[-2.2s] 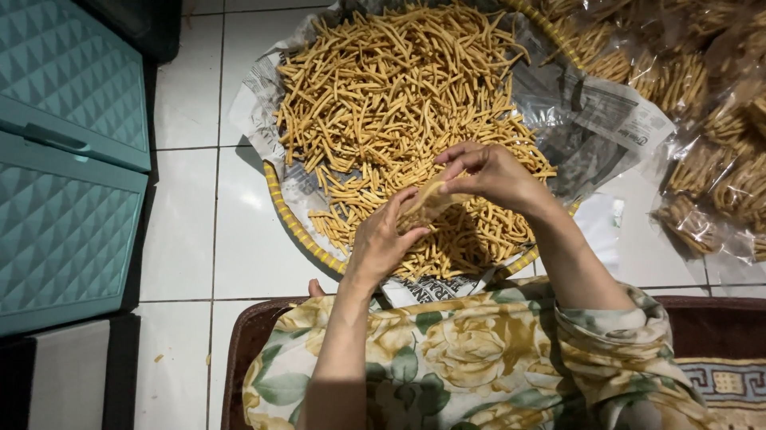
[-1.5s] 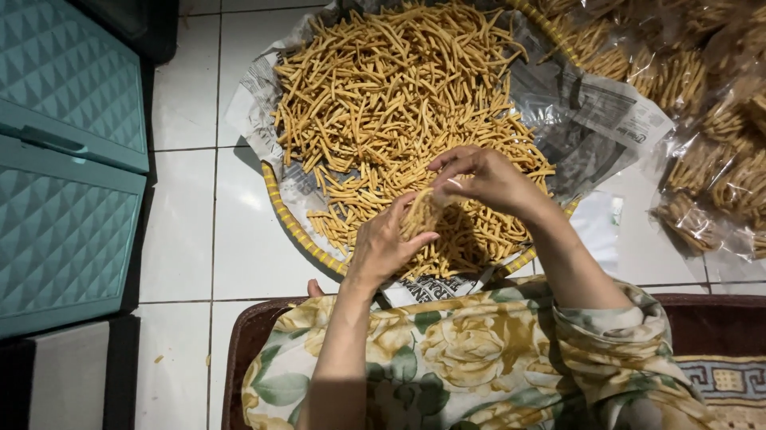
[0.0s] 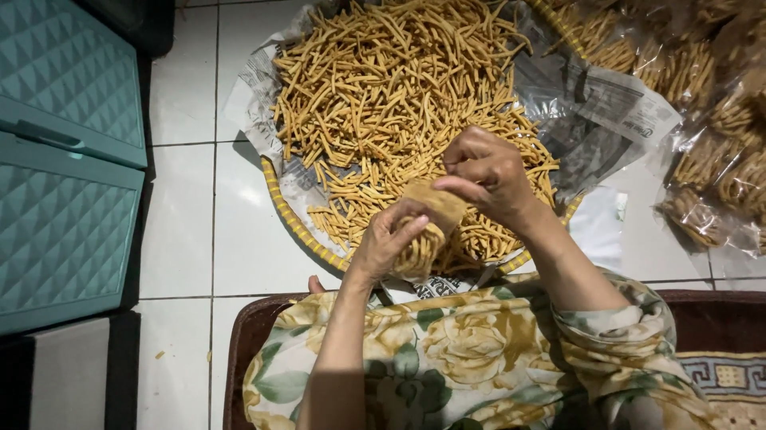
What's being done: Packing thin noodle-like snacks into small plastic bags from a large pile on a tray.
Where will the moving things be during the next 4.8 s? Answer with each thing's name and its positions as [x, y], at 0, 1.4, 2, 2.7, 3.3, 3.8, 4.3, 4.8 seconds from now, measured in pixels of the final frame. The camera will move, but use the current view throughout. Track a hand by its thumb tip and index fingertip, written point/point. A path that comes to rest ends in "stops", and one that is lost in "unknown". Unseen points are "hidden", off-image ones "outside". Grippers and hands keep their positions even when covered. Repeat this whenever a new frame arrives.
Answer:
small clear bag filled with snack sticks: [425, 232] [438, 192] outside hidden hidden hidden hidden hidden
small clear plastic bag: [597, 227] [597, 227] [597, 227] [602, 231] [430, 236] [423, 230] [422, 233] [421, 240]
left hand: [436, 229]/[440, 218] [416, 210]/[416, 187] [396, 187]/[392, 164] [398, 197]/[395, 170] [422, 205]/[419, 192] [405, 199]/[405, 199] [407, 203]/[407, 210] [412, 205]/[404, 210]
right hand: [433, 186]/[458, 190] [450, 142]/[443, 163] outside [614, 219]/[623, 226] [430, 213]/[414, 207] [416, 199]/[416, 191] [416, 203]/[416, 203] [416, 223]/[418, 214]

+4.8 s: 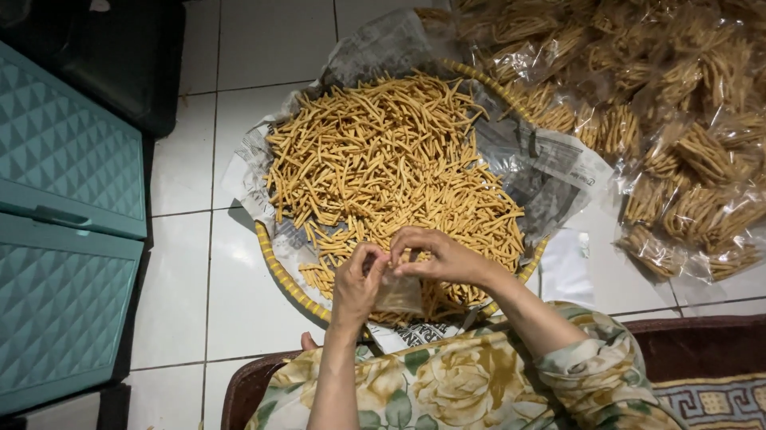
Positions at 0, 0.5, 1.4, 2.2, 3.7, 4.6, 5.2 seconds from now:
small clear plastic bag: [399, 290] [417, 290] [320, 205] [324, 204] [319, 202] [313, 210] [312, 213]
left hand: [390, 257]/[383, 262] [407, 278]/[402, 281] [323, 238]/[307, 217] [331, 239]/[315, 215] [333, 239]/[321, 217] [326, 240]/[312, 219] [324, 239]/[311, 219]
right hand: [393, 274]/[395, 266] [415, 273]/[427, 275] [445, 191]/[451, 192] [495, 161]/[490, 160] [439, 185]/[455, 194] [426, 203]/[442, 199] [444, 205]/[452, 217]

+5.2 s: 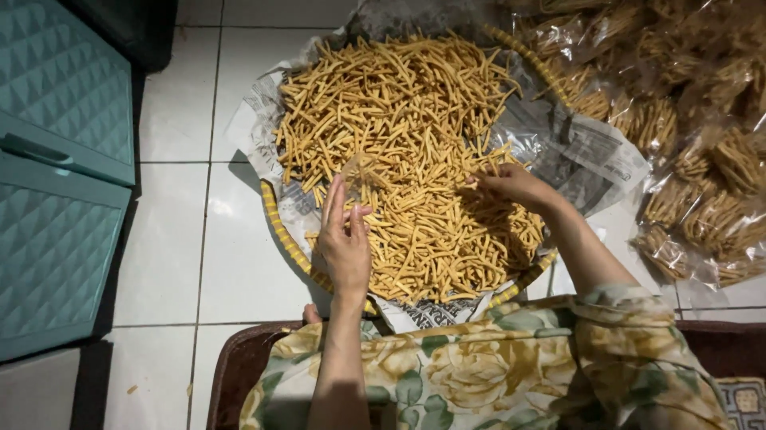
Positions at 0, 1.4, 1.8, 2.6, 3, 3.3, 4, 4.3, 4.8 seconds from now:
small clear plastic bag: [359, 178] [354, 175] [312, 177] [338, 168] [340, 163] [342, 162] [344, 164] [344, 170] [349, 197]
handful of yellow snack sticks: hidden hidden hidden hidden [486, 72] [481, 76] [472, 79] [487, 109] [463, 211]
left hand: [354, 208]/[340, 184] [346, 209]/[330, 182] [332, 209]/[289, 187] [345, 209]/[311, 181] [350, 206]/[311, 179] [352, 205]/[313, 178] [355, 206]/[319, 179] [352, 212]/[322, 186] [375, 212]/[369, 201]
right hand: [476, 185]/[482, 198] [440, 211]/[428, 207] [499, 141]/[489, 140] [515, 101]/[523, 117] [466, 85]/[480, 68] [465, 104]/[475, 79] [470, 96]/[480, 71] [495, 128]/[491, 115] [449, 224]/[453, 229]

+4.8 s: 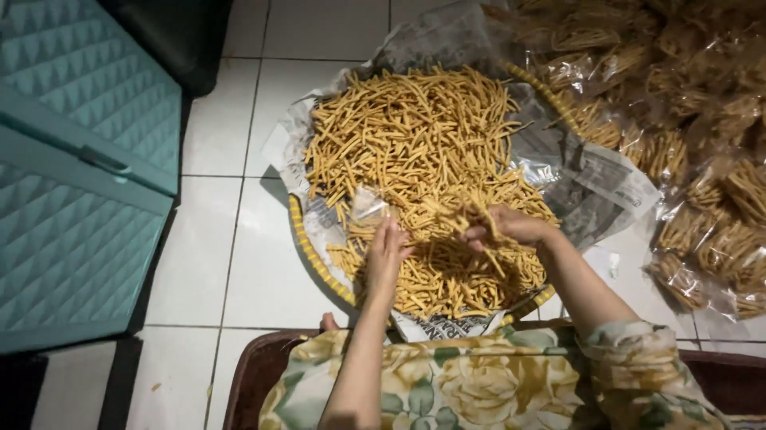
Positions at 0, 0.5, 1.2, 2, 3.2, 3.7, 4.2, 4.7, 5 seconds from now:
small clear plastic bag: [370, 209] [374, 215] [372, 208] [389, 211] [388, 223] [397, 221] [407, 209] [382, 233] [378, 227]
handful of yellow snack sticks: [476, 225] [427, 254] [416, 249] [425, 249] [449, 212] [442, 218] [474, 200] [445, 216] [428, 230]
left hand: [394, 222]/[388, 214] [378, 229]/[393, 221] [386, 217]/[391, 207] [414, 229]/[420, 223] [433, 231]/[422, 202] [437, 240]/[413, 209] [422, 225]/[399, 195] [382, 241]/[413, 229] [378, 227]/[414, 230]
right hand: [463, 236]/[467, 241] [448, 258]/[434, 243] [420, 274]/[399, 226] [436, 272]/[411, 211] [437, 230]/[444, 168] [459, 242]/[438, 178] [478, 218]/[475, 159] [427, 217]/[446, 173] [403, 244]/[408, 224]

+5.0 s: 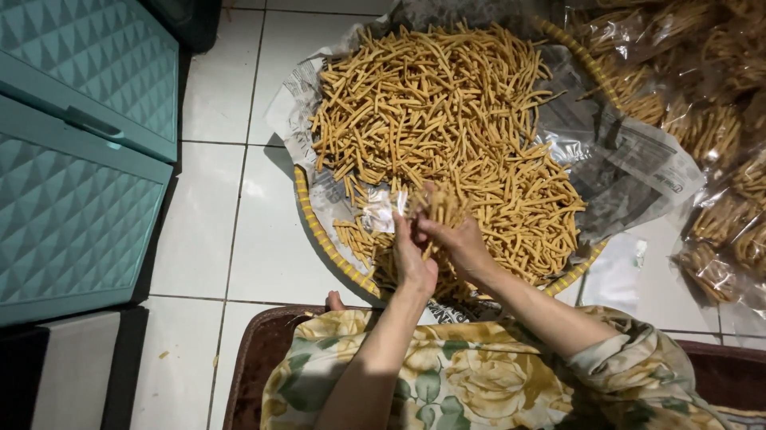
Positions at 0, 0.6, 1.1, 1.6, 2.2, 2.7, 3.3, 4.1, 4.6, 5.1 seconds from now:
small clear plastic bag: [389, 207] [405, 192] [420, 187] [393, 183] [369, 184] [364, 182] [362, 180] [377, 181] [377, 181] [395, 185]
handful of yellow snack sticks: [443, 211] [442, 227] [443, 232] [524, 133] [497, 132] [424, 181] [416, 164] [565, 163] [469, 177] [493, 216]
left hand: [388, 208]/[428, 211] [433, 204]/[446, 185] [443, 210]/[446, 194] [387, 196]/[388, 190] [353, 194]/[355, 186] [351, 197]/[354, 181] [349, 197]/[350, 179] [364, 198]/[365, 179] [368, 200]/[367, 183] [414, 202]/[413, 181]
right hand: [415, 226]/[421, 204] [432, 259]/[434, 248] [424, 253]/[429, 246] [501, 160]/[516, 145] [480, 160]/[502, 140] [421, 202]/[434, 187] [423, 184]/[428, 175] [524, 177]/[531, 175] [464, 203]/[474, 169] [474, 238]/[476, 223]

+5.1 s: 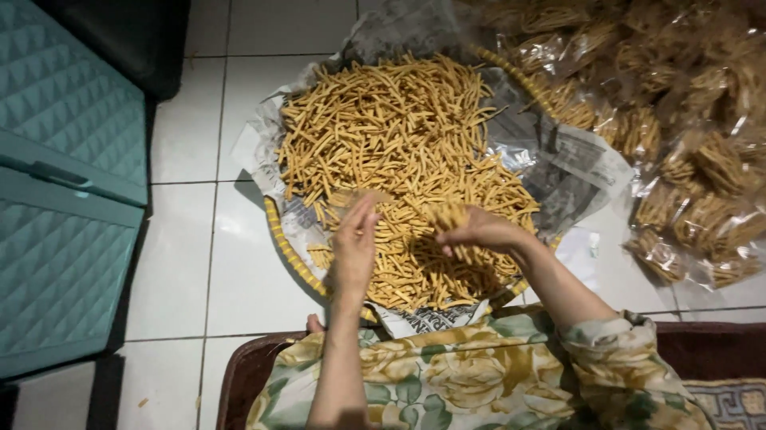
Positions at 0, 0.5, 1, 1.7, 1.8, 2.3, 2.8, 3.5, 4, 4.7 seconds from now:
small clear plastic bag: [357, 203] [396, 205] [381, 208] [378, 212] [374, 212] [381, 206] [388, 213] stops
handful of yellow snack sticks: [451, 223] [422, 243] [422, 249] [425, 228] [423, 229] [424, 236] [424, 239] [421, 244] [422, 236] [419, 229]
left hand: [375, 217]/[373, 198] [417, 230]/[425, 220] [385, 221]/[389, 207] [405, 242]/[408, 211] [408, 241]/[413, 209] [416, 246]/[428, 211] [424, 237]/[426, 221] [423, 236]/[425, 225] [424, 238]/[427, 227] [411, 243]/[425, 220]
right hand: [436, 246]/[437, 232] [409, 281]/[407, 263] [429, 278]/[407, 244] [414, 247]/[418, 243] [413, 266]/[421, 250] [425, 260]/[423, 222] [435, 268]/[429, 234] [424, 273]/[424, 239] [419, 259]/[420, 239] [416, 255]/[417, 234]

